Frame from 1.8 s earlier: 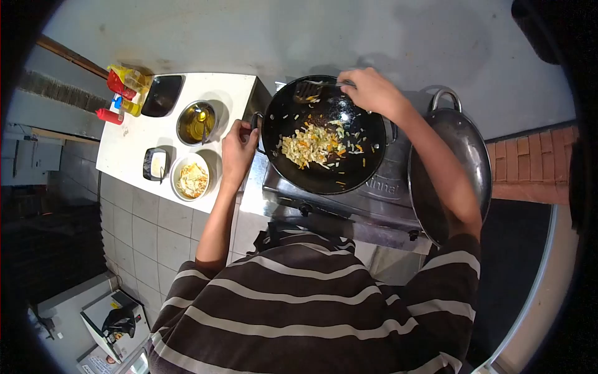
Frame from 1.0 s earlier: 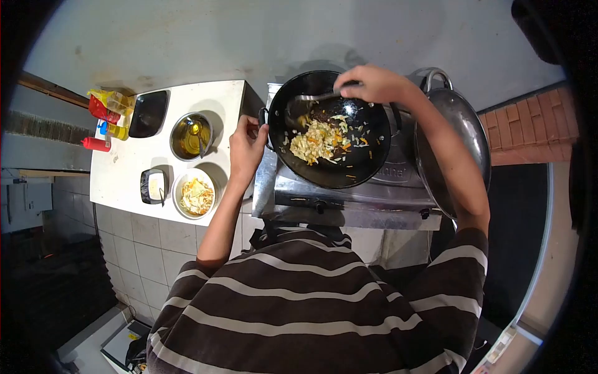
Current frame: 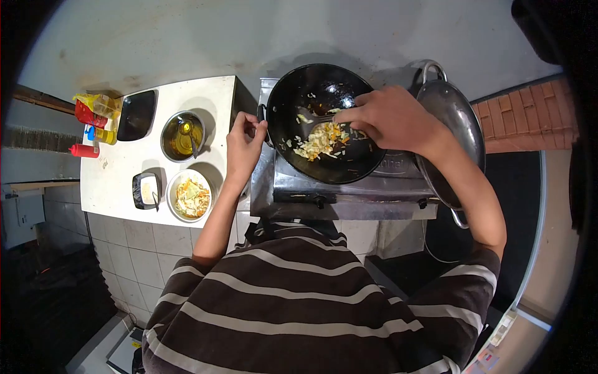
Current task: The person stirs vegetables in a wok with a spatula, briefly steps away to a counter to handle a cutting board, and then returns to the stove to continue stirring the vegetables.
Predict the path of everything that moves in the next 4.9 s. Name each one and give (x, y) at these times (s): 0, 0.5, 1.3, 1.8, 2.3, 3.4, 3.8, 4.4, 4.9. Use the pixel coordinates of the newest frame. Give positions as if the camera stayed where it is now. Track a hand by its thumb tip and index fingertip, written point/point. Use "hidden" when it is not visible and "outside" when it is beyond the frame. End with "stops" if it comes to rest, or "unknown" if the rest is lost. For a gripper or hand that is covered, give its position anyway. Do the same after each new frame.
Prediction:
slotted metal spatula: (329, 118) (315, 127) (330, 112) (335, 119) (324, 117) (385, 128) (382, 137) (400, 144) (385, 163)
right hand: (359, 128)/(345, 122) (362, 131)/(338, 129) (359, 115)/(343, 100) (381, 114)/(364, 102) (361, 106)/(349, 101) (401, 138)/(404, 136) (425, 160)/(409, 140) (437, 169)/(422, 148) (416, 200)/(402, 172)

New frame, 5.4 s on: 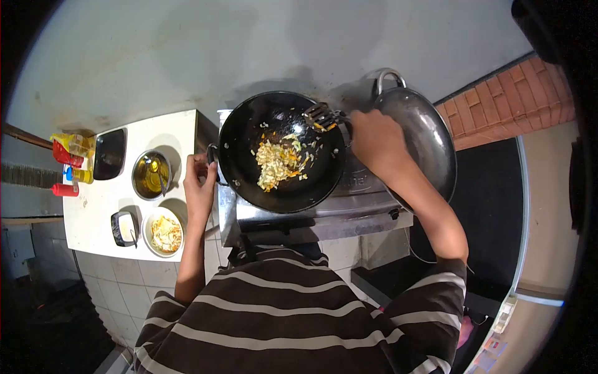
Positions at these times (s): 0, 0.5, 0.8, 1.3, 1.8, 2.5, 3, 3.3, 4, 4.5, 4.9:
slotted metal spatula: (338, 118) (284, 112) (273, 112) (281, 115) (299, 125) (316, 128) (319, 164) (322, 158) (324, 148) (313, 145) (308, 109)
right hand: (359, 133)/(358, 126) (304, 106)/(304, 105) (302, 103)/(295, 103) (303, 112)/(300, 112) (320, 127)/(314, 119) (334, 137)/(337, 133) (339, 188)/(340, 168) (337, 191)/(341, 163) (346, 172)/(348, 154) (332, 132)/(335, 136) (327, 94)/(321, 93)

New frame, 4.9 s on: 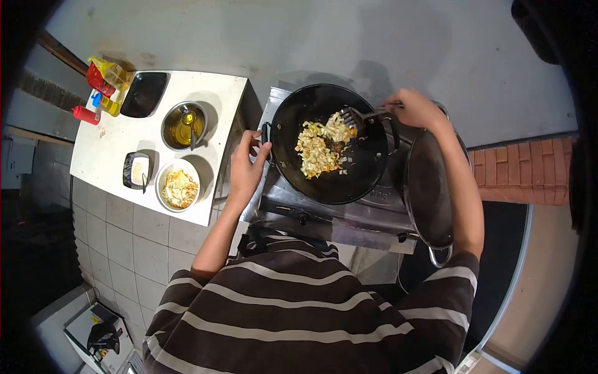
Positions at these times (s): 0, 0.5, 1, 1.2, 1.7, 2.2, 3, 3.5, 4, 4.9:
slotted metal spatula: (369, 115) (336, 104) (329, 125) (334, 121) (369, 115) (365, 153) (344, 181) (332, 189) (394, 150) (343, 91)
right hand: (391, 108)/(385, 105) (357, 95)/(348, 92) (352, 113)/(339, 111) (362, 112)/(346, 110) (391, 110)/(386, 106) (398, 185)/(386, 156) (361, 219)/(360, 196) (337, 224)/(340, 201) (415, 154)/(417, 151) (363, 95)/(351, 85)

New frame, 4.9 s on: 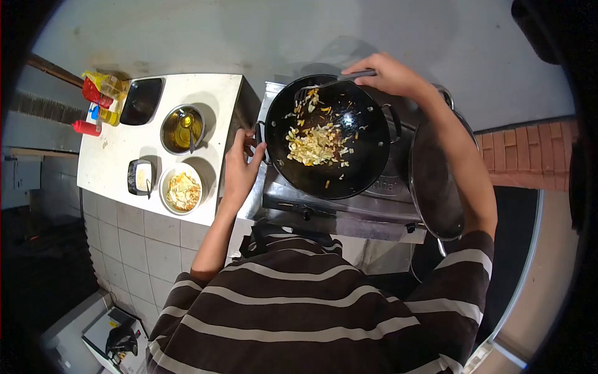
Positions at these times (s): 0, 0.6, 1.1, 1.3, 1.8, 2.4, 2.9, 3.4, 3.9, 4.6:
slotted metal spatula: (335, 81) (340, 119) (355, 136) (366, 149) (370, 159) (353, 176) (379, 144) (354, 133) (365, 152) (359, 111)
right hand: (355, 84)/(343, 74) (360, 114)/(351, 107) (370, 135)/(364, 129) (395, 173)/(384, 152) (398, 208)/(386, 175) (377, 233)/(370, 193) (401, 162)/(404, 145) (378, 143)/(377, 135) (383, 147)/(386, 153) (393, 124)/(379, 107)

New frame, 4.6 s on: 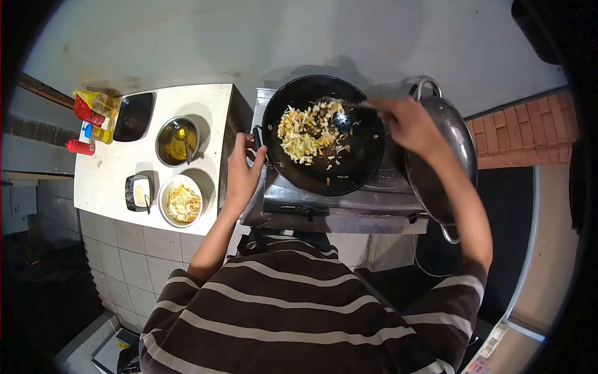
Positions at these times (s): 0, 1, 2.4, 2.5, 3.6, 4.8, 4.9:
slotted metal spatula: (353, 106) (371, 121) (348, 154) (349, 158) (337, 95) (337, 113) (338, 117)
right hand: (387, 115)/(372, 99) (390, 116)/(385, 112) (362, 199)/(358, 164) (361, 205)/(356, 168) (370, 124)/(355, 96) (361, 128)/(355, 111) (359, 131)/(356, 115)

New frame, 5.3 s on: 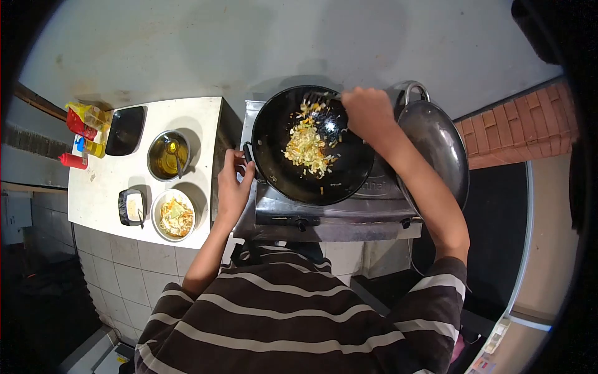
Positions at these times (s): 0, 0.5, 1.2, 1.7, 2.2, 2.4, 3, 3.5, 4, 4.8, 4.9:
slotted metal spatula: (335, 97) (333, 93) (313, 132) (332, 114) (318, 118) (335, 94) (355, 103) (358, 94) (320, 105) (345, 121) (347, 116)
right hand: (355, 110)/(351, 106) (353, 109)/(349, 104) (342, 139)/(334, 131) (359, 124)/(355, 118) (344, 120)/(339, 115) (360, 101)/(353, 95) (373, 115)/(372, 111) (374, 99)/(375, 98) (346, 108)/(343, 107) (376, 142)/(363, 119) (380, 138)/(365, 115)

